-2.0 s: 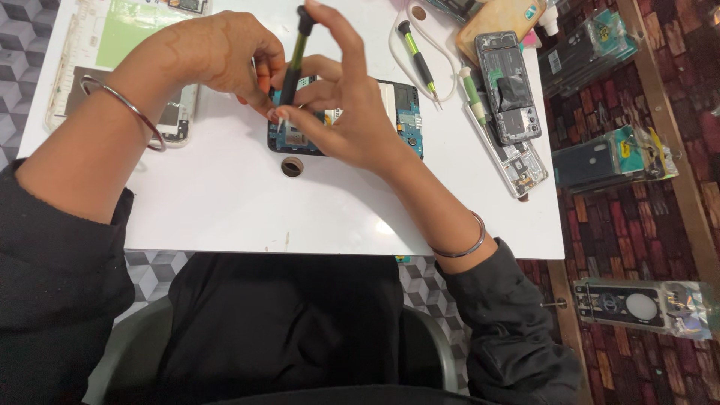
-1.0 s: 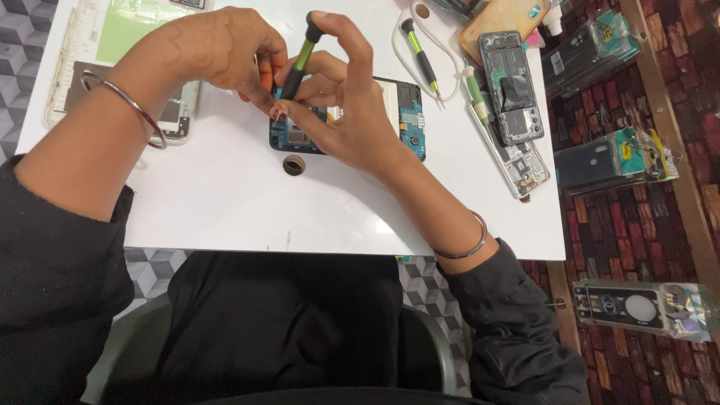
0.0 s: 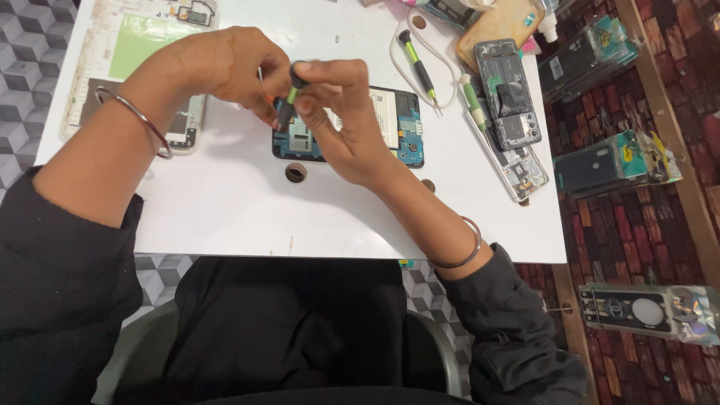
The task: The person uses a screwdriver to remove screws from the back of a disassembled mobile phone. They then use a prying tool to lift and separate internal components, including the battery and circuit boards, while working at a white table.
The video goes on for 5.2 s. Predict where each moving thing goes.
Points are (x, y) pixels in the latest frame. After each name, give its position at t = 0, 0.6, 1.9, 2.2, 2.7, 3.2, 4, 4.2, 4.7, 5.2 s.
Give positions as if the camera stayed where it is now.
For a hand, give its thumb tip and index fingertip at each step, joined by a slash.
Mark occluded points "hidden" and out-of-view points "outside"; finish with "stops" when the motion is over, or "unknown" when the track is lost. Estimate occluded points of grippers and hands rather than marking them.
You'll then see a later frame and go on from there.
left hand: (267, 125)/(265, 102) (279, 150)/(286, 129) (266, 142)/(280, 130) (266, 131)/(290, 105) (269, 132)/(301, 102) (269, 122)/(305, 95) (269, 120)/(304, 93) (266, 119)/(299, 97) (265, 114)/(290, 95) unknown
right hand: (296, 110)/(307, 76) (300, 101)/(323, 77) (278, 120)/(306, 91) (286, 109)/(306, 91) (278, 120)/(303, 84) (291, 109)/(305, 72) (289, 112)/(302, 66) (287, 123)/(302, 71) (289, 115)/(311, 51) (300, 101)/(321, 53)

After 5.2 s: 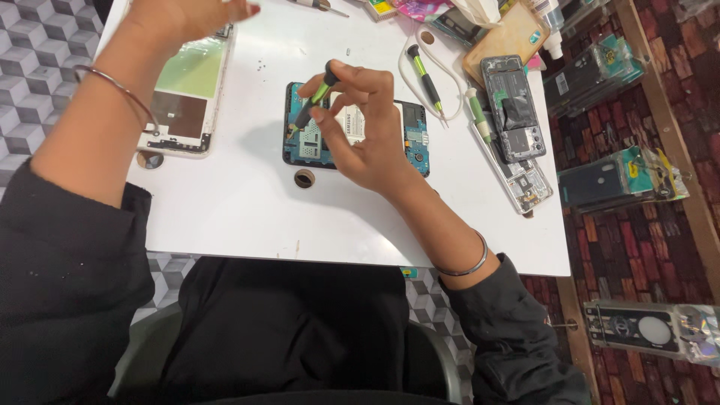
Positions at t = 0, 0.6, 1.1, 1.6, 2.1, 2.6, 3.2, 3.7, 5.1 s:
green and black precision screwdriver: (314, 101) (318, 105) (319, 106) (320, 108) (323, 107) (333, 102) (344, 111) (322, 122) (333, 115)
right hand: (314, 112)/(336, 68) (318, 112)/(342, 79) (318, 107)/(343, 75) (318, 107)/(343, 78) (314, 111)/(357, 91) (326, 102)/(366, 74) (336, 98)/(343, 70) (294, 136)/(293, 101) (301, 166)/(304, 101)

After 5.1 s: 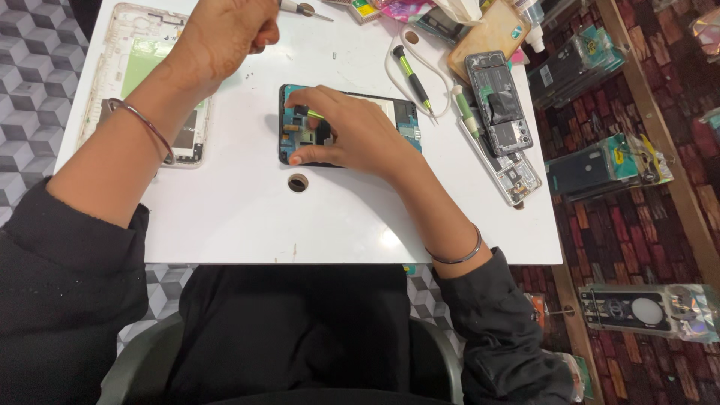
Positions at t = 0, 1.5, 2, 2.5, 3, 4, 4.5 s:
green and black precision screwdriver: (319, 117) (365, 99) (361, 96) (345, 109) (326, 130) (314, 139) (308, 146)
left hand: (278, 1)/(267, 26) (321, 89)/(317, 85) (315, 53)/(301, 55) (311, 49)/(299, 50) (306, 43)/(295, 47) (284, 115)/(283, 96) (287, 115)/(284, 97)
right hand: (290, 169)/(290, 104) (328, 87)/(330, 80) (326, 86)/(329, 79) (311, 111)/(312, 103) (299, 141)/(305, 128) (294, 146)/(290, 130) (293, 155)/(289, 141)

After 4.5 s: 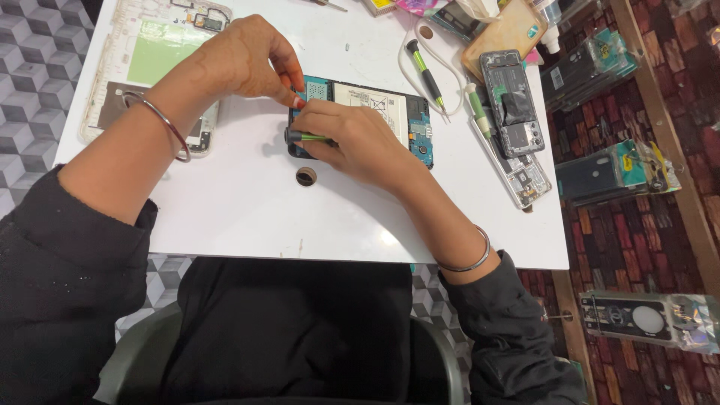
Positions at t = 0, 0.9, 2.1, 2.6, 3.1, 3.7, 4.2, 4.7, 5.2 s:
green and black precision screwdriver: (317, 138) (332, 114) (333, 96) (315, 108) (303, 116) (311, 104) (316, 102) (310, 102) (308, 106)
left hand: (295, 107)/(293, 88) (290, 113)/(292, 94) (285, 137)/(282, 119) stops
right hand: (302, 147)/(299, 133) (314, 116)/(312, 107) (332, 93)/(363, 49) (307, 119)/(325, 79) (289, 148)/(305, 89) (310, 120)/(324, 69) (319, 109)/(334, 58) (309, 117)/(327, 70) (299, 125)/(325, 80)

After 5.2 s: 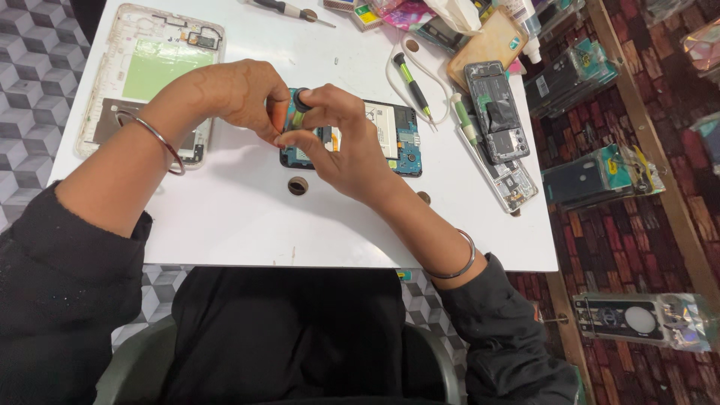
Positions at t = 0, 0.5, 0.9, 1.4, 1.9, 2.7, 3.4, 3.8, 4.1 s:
green and black precision screwdriver: (297, 118) (304, 120) (317, 117) (319, 114) (343, 103) (353, 94) (322, 107) (347, 98) (347, 101)
opened tablet with blue circuit board and white battery: (350, 132) (350, 132) (350, 132) (350, 132) (350, 132) (350, 132) (335, 132) stops
left hand: (274, 149)/(268, 132) (263, 135)/(277, 125) (231, 63)/(235, 49) (242, 89)/(229, 69) (237, 100)/(227, 73) (245, 83)/(233, 81) (269, 35)/(253, 54) (304, 93)/(300, 85) (304, 95)/(300, 95)
right hand: (289, 137)/(312, 93) (292, 133)/(319, 98) (306, 110)/(348, 85) (307, 105)/(353, 81) (331, 87)/(368, 64) (328, 88)/(348, 54) (275, 164)/(309, 72) (308, 94)/(312, 72) (308, 99)/(311, 83)

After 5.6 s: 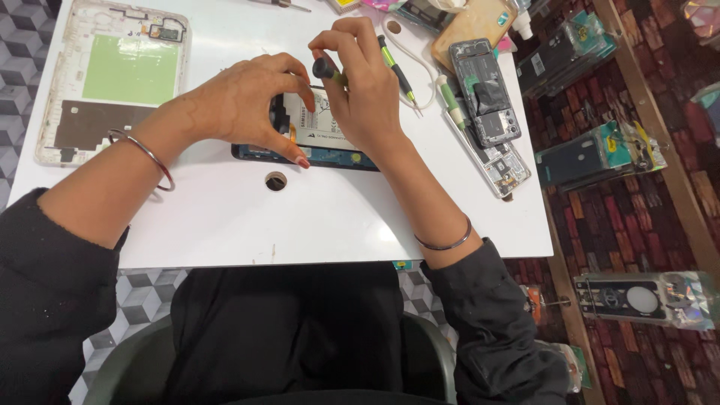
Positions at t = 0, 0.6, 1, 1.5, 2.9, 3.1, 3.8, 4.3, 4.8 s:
green and black precision screwdriver: (336, 78) (334, 77) (332, 81) (341, 73) (363, 63) stops
left hand: (302, 168)/(304, 114) (294, 181)/(304, 108) (289, 178)/(303, 110) (290, 178)/(305, 91) (309, 178)/(316, 111) stops
right hand: (329, 68)/(320, 46) (326, 71)/(313, 47) (313, 81)/(308, 65) (305, 71)/(313, 64) (344, 47)/(346, 65) (343, 56)/(345, 64) (343, 53)/(347, 63) (338, 60)/(340, 61) (334, 65)/(335, 62)

